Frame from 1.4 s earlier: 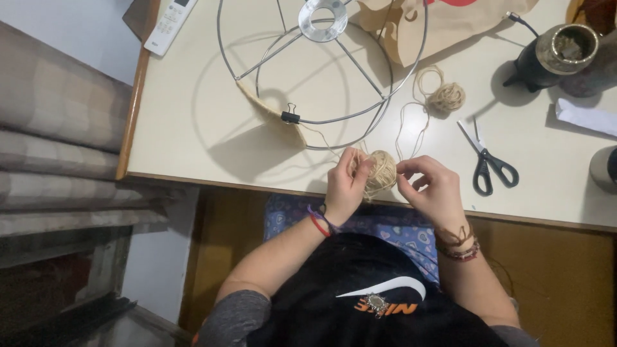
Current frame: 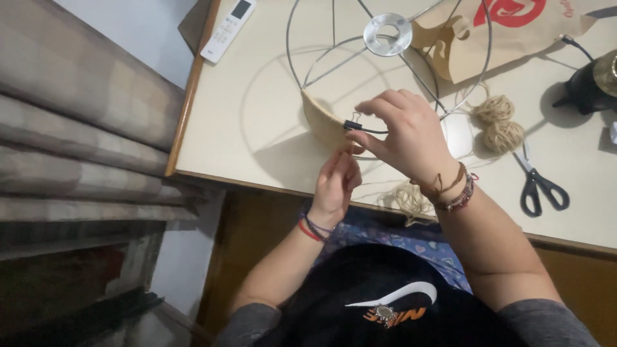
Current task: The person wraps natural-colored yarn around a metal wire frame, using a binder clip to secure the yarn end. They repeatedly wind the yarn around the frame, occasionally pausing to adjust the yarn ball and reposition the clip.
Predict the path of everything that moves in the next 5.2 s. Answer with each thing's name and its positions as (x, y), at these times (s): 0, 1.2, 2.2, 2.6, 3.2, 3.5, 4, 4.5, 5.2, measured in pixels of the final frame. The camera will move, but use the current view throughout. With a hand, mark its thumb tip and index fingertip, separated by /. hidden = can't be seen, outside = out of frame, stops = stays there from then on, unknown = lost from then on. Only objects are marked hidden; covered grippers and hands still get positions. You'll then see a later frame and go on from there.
wire lampshade frame partly wrapped in yarn: (378, 75) (378, 71) (408, 60) (410, 62) (421, 42) (422, 40) (415, 56) (410, 57) (421, 55)
black binder clip: (353, 124) (419, 158) (419, 158) (419, 158) (419, 158) (419, 158) (419, 158) (419, 158) (433, 153)
left hand: (345, 151)/(355, 144) (353, 158)/(361, 156) (377, 150)/(382, 152) (376, 145)/(379, 151) (436, 21)/outside (432, 34)/(421, 44) (424, 40)/(410, 68) (439, 36)/(423, 48) (441, 52)/(422, 66)
right hand: (356, 131)/(361, 110) (401, 162)/(410, 168) (386, 149)/(381, 145) (391, 154)/(388, 144) (410, 141)/(388, 127) (429, 87)/(414, 67) (473, 26)/(413, 8) (425, 164)/(426, 162) (422, 154)/(429, 156)

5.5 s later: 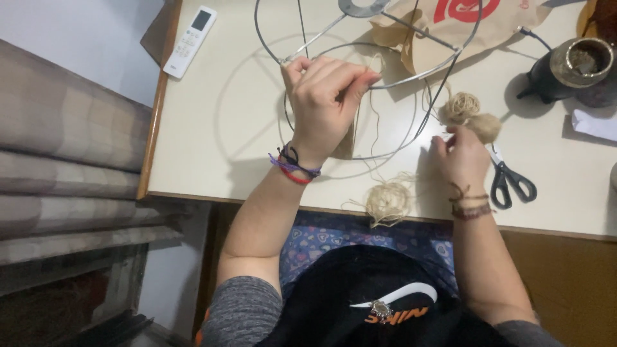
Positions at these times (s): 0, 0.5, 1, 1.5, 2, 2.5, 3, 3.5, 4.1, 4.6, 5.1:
wire lampshade frame partly wrapped in yarn: (366, 66) (366, 62) (382, 57) (375, 56) (371, 48) (363, 50) (365, 44) (367, 49) (362, 46) stops
black binder clip: (410, 154) (444, 138) stops
larger ball of beige yarn: (483, 128) (507, 121) stops
loose bundle of beige yarn: (388, 201) (388, 201) (386, 120) (373, 100) (394, 92) (402, 110) (390, 127) (405, 123) (405, 126) (408, 127) (399, 138)
left hand: (377, 76)/(367, 84) (355, 74)/(363, 79) (350, 163)/(364, 171) (364, 151)/(364, 153) (362, 146)/(363, 150) (360, 149)/(360, 156) (359, 148)/(359, 155) (360, 152)/(360, 166) (360, 148)/(359, 158) stops
right hand: (435, 136)/(441, 137) (364, 157)/(366, 159) (372, 143)/(371, 141) (406, 113)/(387, 99) (414, 203)/(415, 208) (440, 92)/(474, 67) (396, 198)/(389, 199) (465, 45)/(484, 37) (420, 188)/(417, 181) (447, 132)/(447, 141) (453, 176)/(464, 178)

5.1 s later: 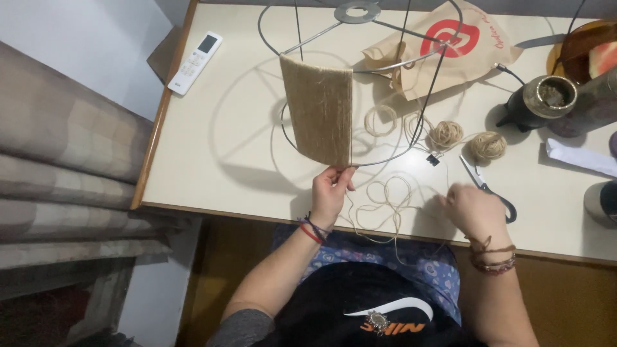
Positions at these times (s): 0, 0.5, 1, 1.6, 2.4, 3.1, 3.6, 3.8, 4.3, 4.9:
wire lampshade frame partly wrapped in yarn: (357, 77) (359, 83) (361, 81) (360, 85) (367, 87) (358, 89) (356, 92) (359, 90) (364, 93) (368, 90)
loose bundle of beige yarn: (390, 159) (395, 154) (395, 154) (396, 204) (401, 195) (371, 152) (366, 150) (366, 157) (374, 149) (383, 144)
left hand: (352, 169)/(353, 176) (355, 175)/(358, 174) (356, 171)/(357, 184) (352, 173)/(353, 186) (346, 185)/(337, 185) (367, 100)/(361, 108) (361, 91)/(364, 99) (347, 102)/(352, 112) (345, 182)/(352, 188) (361, 173)/(360, 182)
right hand: (442, 196)/(452, 198) (424, 88)/(451, 64) (438, 202)/(425, 182) (365, 174)/(356, 166) (371, 180)/(355, 162) (425, 82)/(371, 69) (415, 92)/(386, 69) (419, 86)/(403, 80) (418, 87)/(408, 87) (403, 136)/(396, 147)

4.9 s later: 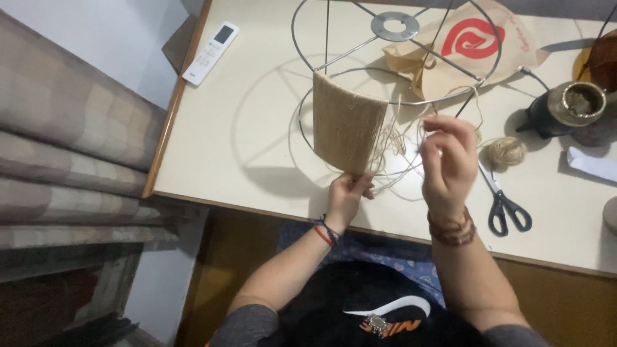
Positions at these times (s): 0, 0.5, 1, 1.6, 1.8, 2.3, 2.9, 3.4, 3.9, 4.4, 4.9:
wire lampshade frame partly wrapped in yarn: (386, 89) (389, 85) (381, 76) (379, 71) (378, 67) (381, 76) (383, 75) (388, 81) (386, 85) (389, 89) (389, 93)
loose bundle of beige yarn: (400, 145) (420, 143) (422, 136) (422, 135) (418, 150) (412, 170) (410, 167) (423, 144) (426, 143) (414, 171) (399, 174)
left hand: (373, 173)/(372, 182) (375, 174)/(376, 185) (368, 167)/(368, 175) (366, 163)/(369, 170) (366, 161)/(370, 168) (370, 167)/(370, 177) (372, 170)/(371, 179) (363, 172)/(367, 178) (367, 187)/(362, 191) (402, 109)/(395, 108) (404, 98)/(402, 107)
right hand: (423, 138)/(415, 149) (443, 167)/(439, 178) (427, 189)/(427, 174) (426, 190)/(427, 193) (421, 210)/(419, 208) (456, 108)/(443, 105) (419, 182)/(414, 167) (379, 176)/(376, 163) (382, 180)/(370, 160) (423, 132)/(402, 109) (453, 93)/(412, 69)

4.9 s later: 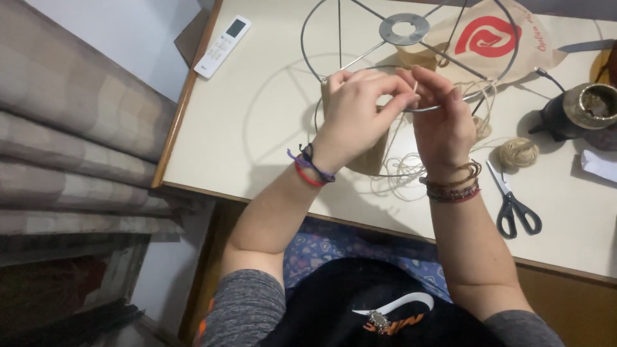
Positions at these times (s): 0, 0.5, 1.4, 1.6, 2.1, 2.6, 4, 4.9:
loose bundle of beige yarn: (405, 172) (410, 156) (418, 155) (426, 145) (434, 146) (419, 159) (442, 149) (425, 164)
left hand: (413, 94)/(411, 103) (394, 199)/(395, 203) (380, 172)/(384, 169) (379, 166)/(384, 163) (377, 166)/(381, 164) (380, 169)/(383, 169) (371, 172)/(372, 167) (417, 116)/(412, 114)
right hand: (463, 90)/(422, 65) (464, 84)/(446, 82) (428, 134)/(425, 141) (415, 203)/(418, 206) (454, 131)/(480, 118) (440, 188)/(443, 190) (394, 179)/(383, 173) (431, 132)/(408, 110)

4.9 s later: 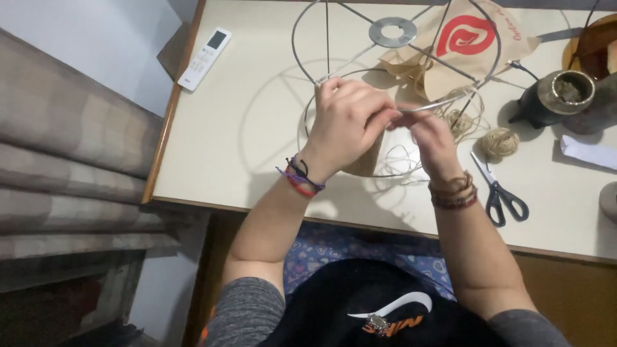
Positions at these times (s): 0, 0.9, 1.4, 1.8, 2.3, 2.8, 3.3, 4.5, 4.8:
wire lampshade frame partly wrapped in yarn: (386, 89) (383, 91) (368, 93) (365, 94) (364, 92) (364, 95) (364, 91) (340, 90) (333, 90)
black binder clip: (444, 155) (444, 155) (444, 155) (444, 155) (468, 142) (360, 145) (368, 113) stops
larger ball of beige yarn: (499, 143) (499, 143) (499, 143) (499, 143) (499, 143) (499, 143) hidden (399, 175) (398, 186)
loose bundle of beige yarn: (410, 159) (394, 175) (388, 171) (404, 155) (396, 154) (385, 170) (401, 135) stops
left hand: (397, 112)/(392, 111) (387, 93)/(390, 100) (383, 164)/(380, 160) (381, 166)/(382, 161) (369, 163)/(379, 160) (370, 162)/(372, 165) (363, 174)/(370, 174) (358, 173)/(363, 165) (353, 175)/(357, 167)
right hand: (413, 128)/(390, 108) (425, 100)/(422, 75) (399, 138)/(408, 134) (448, 142)/(453, 138) (472, 146)/(474, 145) (373, 151)/(370, 148) (473, 131)/(477, 119) (406, 184)/(411, 154) (416, 132)/(414, 115)

